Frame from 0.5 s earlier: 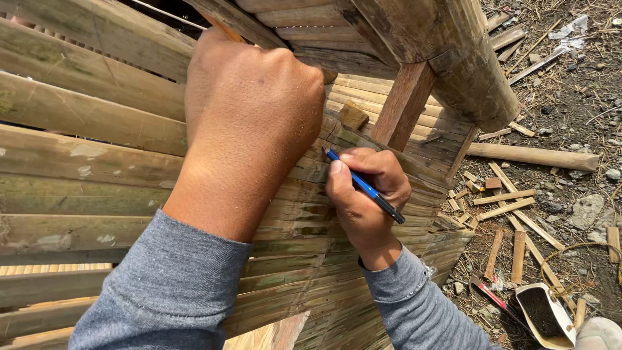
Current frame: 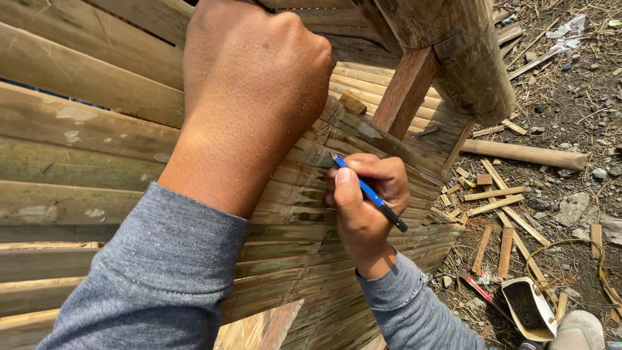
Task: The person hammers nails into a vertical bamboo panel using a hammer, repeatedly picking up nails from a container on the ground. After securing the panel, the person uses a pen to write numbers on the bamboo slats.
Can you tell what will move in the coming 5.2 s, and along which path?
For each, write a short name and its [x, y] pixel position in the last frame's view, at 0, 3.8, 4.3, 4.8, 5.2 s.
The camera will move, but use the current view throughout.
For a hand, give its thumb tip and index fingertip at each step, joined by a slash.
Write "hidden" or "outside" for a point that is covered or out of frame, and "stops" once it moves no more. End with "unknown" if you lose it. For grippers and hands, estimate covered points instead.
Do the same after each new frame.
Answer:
blue and black pen: [369, 192] [403, 243] [462, 268] [363, 243] [346, 237]
right hand: [344, 165]/[359, 162] [387, 221]/[394, 210] [444, 231]/[457, 228] [337, 220]/[349, 215] [321, 217]/[333, 213]

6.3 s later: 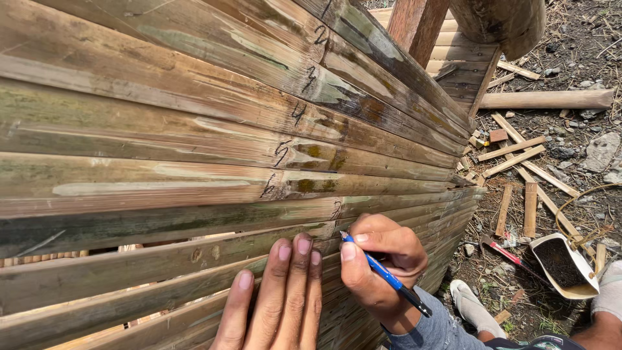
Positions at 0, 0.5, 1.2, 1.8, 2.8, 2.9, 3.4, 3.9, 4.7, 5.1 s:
blue and black pen: [386, 274] [375, 279] [374, 304] [378, 308] [377, 324] [374, 322] [394, 298] [376, 338] outside outside
left hand: [309, 298]/[308, 249] [313, 304]/[309, 254] [317, 307]/[314, 261] [309, 304]/[310, 262] [312, 317]/[308, 283] [309, 324]/[303, 287] [300, 325]/[298, 288] outside/[297, 306] outside outside
right hand: [345, 245]/[362, 236] [335, 253]/[352, 244] [334, 272]/[350, 267] [336, 282]/[352, 277] [336, 293]/[353, 293] [333, 291]/[352, 289] [348, 274]/[368, 268] [332, 305]/[352, 300] [334, 336]/[350, 319] outside

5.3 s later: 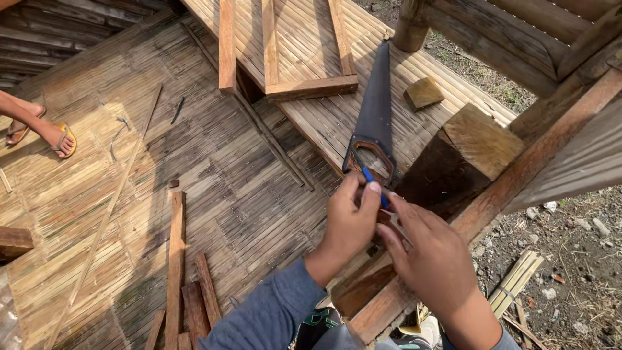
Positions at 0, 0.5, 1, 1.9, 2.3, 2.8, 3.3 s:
blue and black pen: [375, 188] [306, 125] stops
hand saw with black and orange handle: [374, 119] [367, 137] [319, 118] outside [589, 321] [502, 303] [490, 273]
left hand: [373, 186]/[374, 189] [341, 170]/[324, 165] [316, 151]/[303, 148] outside/[574, 344] [530, 167]/[510, 135] [539, 178]/[505, 162] [540, 163]/[510, 150]
right hand: [382, 225]/[392, 192] [358, 221]/[367, 220] [311, 187]/[315, 152] outside outside outside outside

